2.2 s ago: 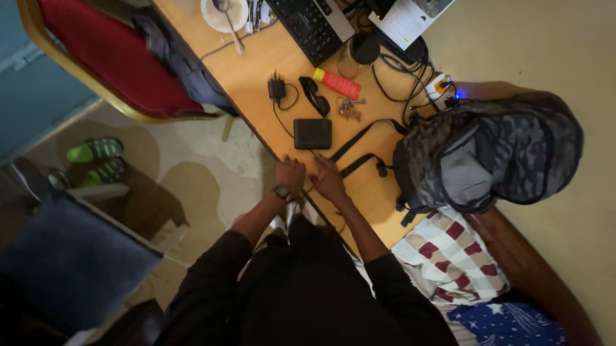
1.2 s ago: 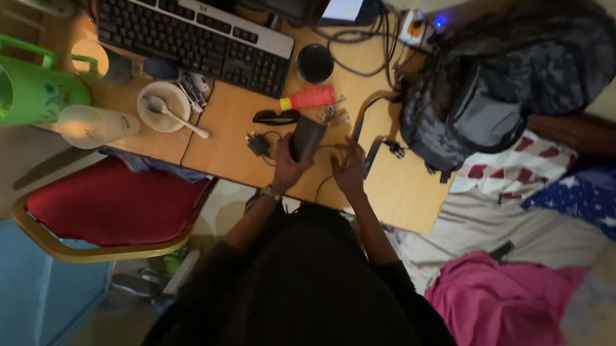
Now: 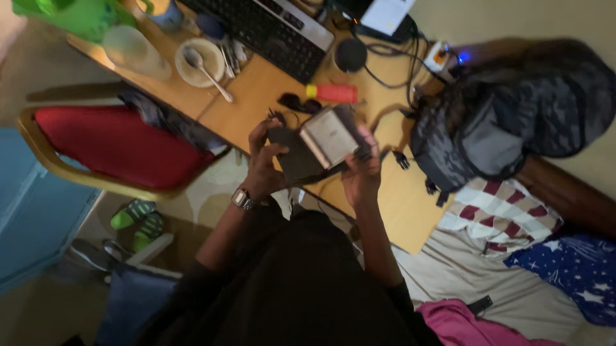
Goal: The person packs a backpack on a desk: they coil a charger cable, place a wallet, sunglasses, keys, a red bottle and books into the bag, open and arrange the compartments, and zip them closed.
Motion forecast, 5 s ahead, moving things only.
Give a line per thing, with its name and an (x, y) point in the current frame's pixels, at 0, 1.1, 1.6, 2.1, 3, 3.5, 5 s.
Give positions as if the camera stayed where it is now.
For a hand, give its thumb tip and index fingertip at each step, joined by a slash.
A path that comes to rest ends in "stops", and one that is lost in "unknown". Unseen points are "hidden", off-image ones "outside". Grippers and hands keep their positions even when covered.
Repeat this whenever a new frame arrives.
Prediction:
black leather wallet: (318, 146) (312, 306) outside outside (461, 274) (424, 261) (531, 175)
left hand: (306, 170)/(286, 145) (304, 332)/(294, 304) outside outside/(353, 343) (470, 321)/(449, 294) (427, 309)/(407, 283) (511, 171)/(522, 163)
right hand: (347, 157)/(363, 128) (332, 337)/(339, 320) outside outside (487, 294)/(498, 274) (452, 274)/(457, 250) (567, 208)/(582, 171)

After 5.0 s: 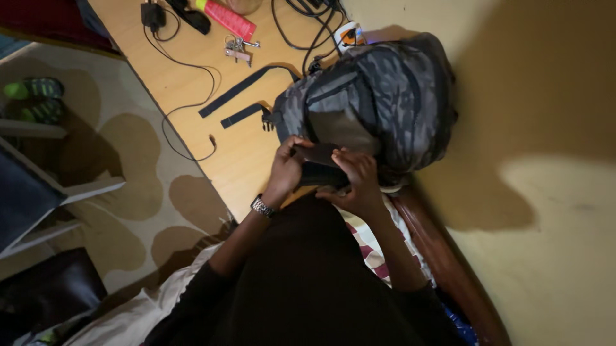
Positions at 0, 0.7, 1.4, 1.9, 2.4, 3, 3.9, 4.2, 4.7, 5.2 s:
black leather wallet: (321, 164) (410, 104) (372, 81) (373, 86) (354, 87) stops
black charger with cable: (152, 15) (152, 15) (152, 15) (152, 15) (152, 15) (156, 16) (158, 69) (162, 86) (184, 121) (198, 126)
left hand: (303, 154)/(312, 147) (342, 132)/(357, 127) (339, 96)/(344, 74) (324, 99)/(338, 72) (252, 102)/(254, 90) (142, 16)/outside (126, 39)/(124, 34) (120, 79)/(111, 44) (130, 145)/(116, 108) (153, 170)/(157, 161)
right hand: (321, 195)/(337, 158) (410, 115)/(432, 110) (379, 83)/(396, 77) (376, 93)/(394, 83) (306, 93)/(315, 84) (174, 79)/(185, 59) (143, 69)/(157, 54) (128, 92)/(142, 63) (179, 154)/(188, 134) (183, 162)/(186, 148)

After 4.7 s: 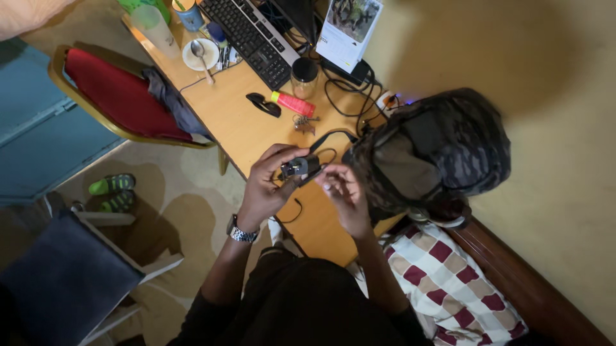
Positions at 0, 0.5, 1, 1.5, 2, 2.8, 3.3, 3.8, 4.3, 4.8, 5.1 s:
black charger with cable: (302, 167) (316, 169) (319, 155) (317, 141) (317, 162) (321, 193) (302, 155) (267, 156) (283, 178) (283, 192) (283, 178)
left hand: (304, 179)/(308, 150) (320, 197)/(339, 185) (322, 182)/(328, 165) (320, 173)/(319, 148) (313, 192)/(314, 156) (319, 215)/(343, 194) (310, 185)/(312, 157) (272, 188)/(256, 163) (261, 205)/(256, 176) (266, 221)/(275, 195) (274, 210)/(281, 182)
right hand: (327, 186)/(328, 171) (335, 191)/(340, 179) (334, 194)/(333, 180) (336, 196)/(337, 181) (333, 181)/(331, 176) (346, 156)/(348, 156) (345, 183)/(334, 163) (307, 203)/(298, 189) (288, 182)/(284, 171) (284, 161)/(285, 155) (292, 155)/(285, 151)

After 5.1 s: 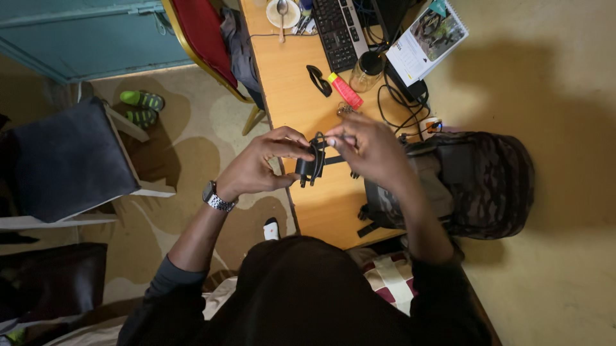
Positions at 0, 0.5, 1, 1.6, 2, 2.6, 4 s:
black charger with cable: (310, 161) (313, 134) (327, 146) (331, 181) (329, 154) (329, 133) (338, 179)
left hand: (295, 181)/(313, 158) (306, 154)/(306, 126) (316, 162)/(321, 132) (314, 192)/(337, 170) (316, 172)/(331, 147) (322, 151)/(324, 123) (322, 191)/(345, 171)
right hand: (332, 139)/(327, 133) (328, 177)/(326, 160) (326, 170)/(326, 168) (347, 154)/(350, 151) (350, 158)/(349, 152) (337, 173)/(338, 167) (355, 152)/(352, 151)

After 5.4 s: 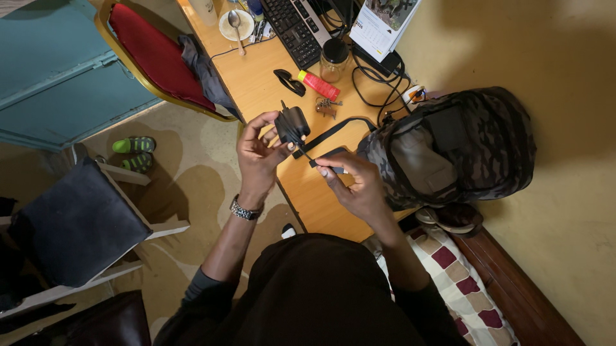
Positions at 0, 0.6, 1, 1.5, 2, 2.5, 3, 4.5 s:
black charger with cable: (292, 125) (297, 126) (297, 128) (307, 134) (318, 140) (316, 141) (317, 142) (329, 149)
left hand: (291, 146)/(276, 116) (294, 148)/(278, 118) (292, 151)/(279, 119) (294, 148)/(295, 128) (301, 148)/(305, 134) (302, 152)/(305, 135) (304, 155)/(302, 135) (321, 164)/(310, 139)
right hand: (321, 170)/(318, 161) (329, 171)/(329, 168) (332, 173)/(333, 164) (324, 165)/(326, 154) (335, 153)/(337, 146) (330, 151)/(334, 143) (328, 155)/(333, 145) (335, 168)/(349, 143)

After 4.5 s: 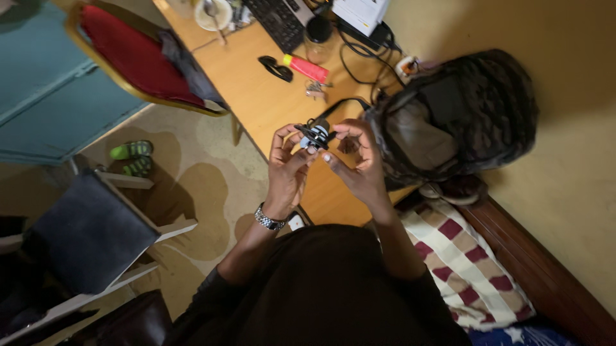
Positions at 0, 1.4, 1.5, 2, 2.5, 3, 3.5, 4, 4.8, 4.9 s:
black charger with cable: (316, 135) (333, 120) (333, 120) (335, 120) (322, 122) (315, 120) (321, 123) (341, 128) (438, 170) (446, 174)
left hand: (309, 151)/(296, 126) (320, 132)/(320, 119) (318, 129)/(319, 124) (325, 134)/(321, 121) (318, 137)/(308, 124) (314, 137)/(300, 120) (316, 134)/(306, 121) (334, 140)/(330, 126) (421, 167)/(428, 161) (432, 169)/(437, 165)
right hand: (323, 155)/(336, 127) (342, 144)/(354, 124) (337, 141)/(351, 127) (332, 143)/(347, 126) (330, 140)/(338, 126) (324, 137)/(332, 123) (326, 154)/(343, 128) (338, 153)/(352, 130) (435, 189)/(446, 164) (446, 188)/(457, 169)

